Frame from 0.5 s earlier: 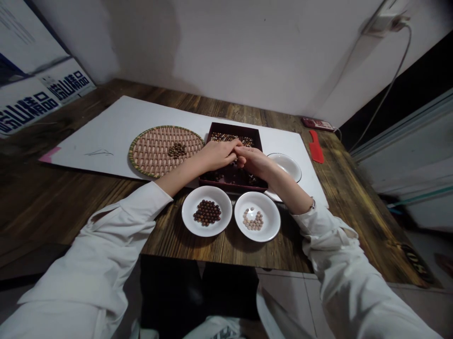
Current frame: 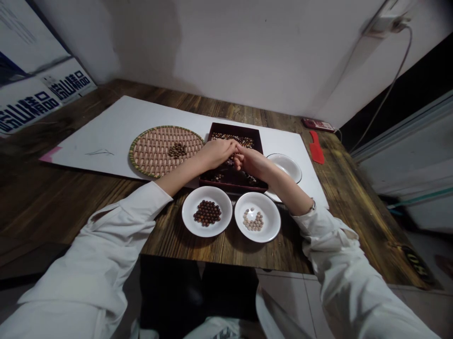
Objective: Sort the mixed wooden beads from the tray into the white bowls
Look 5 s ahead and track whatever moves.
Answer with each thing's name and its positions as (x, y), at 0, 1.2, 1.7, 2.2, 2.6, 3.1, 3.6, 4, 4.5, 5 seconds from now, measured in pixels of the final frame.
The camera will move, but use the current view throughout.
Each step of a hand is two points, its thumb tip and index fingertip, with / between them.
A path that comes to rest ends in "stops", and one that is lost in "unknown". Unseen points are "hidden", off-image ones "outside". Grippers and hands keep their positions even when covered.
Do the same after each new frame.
bunch of mixed brown wooden beads: (229, 162) (222, 155) (227, 149) (227, 149) (227, 149) (227, 149) (227, 149) (228, 157) (222, 164) (219, 167)
left hand: (235, 143)/(236, 149) (215, 113)/(227, 144) (208, 111)/(226, 138) (210, 111)/(225, 139) (209, 111)/(224, 141) (212, 112)/(225, 142) (214, 113)/(226, 143) stops
right hand: (232, 142)/(231, 153) (233, 151)/(227, 156) (231, 153)/(226, 157) (231, 153)/(226, 157) (231, 154)/(225, 157) (231, 154)/(225, 158) (227, 160)/(226, 163) (229, 166)/(229, 156) (228, 172)/(224, 163) (226, 171)/(221, 164)

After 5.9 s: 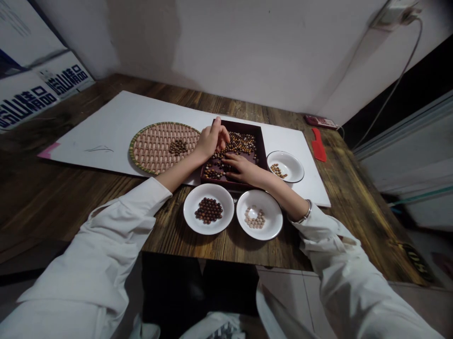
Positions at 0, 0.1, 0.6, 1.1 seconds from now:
right hand: (227, 174)/(221, 161) (227, 173)/(219, 162) (232, 169)/(226, 170) (232, 171)/(227, 172)

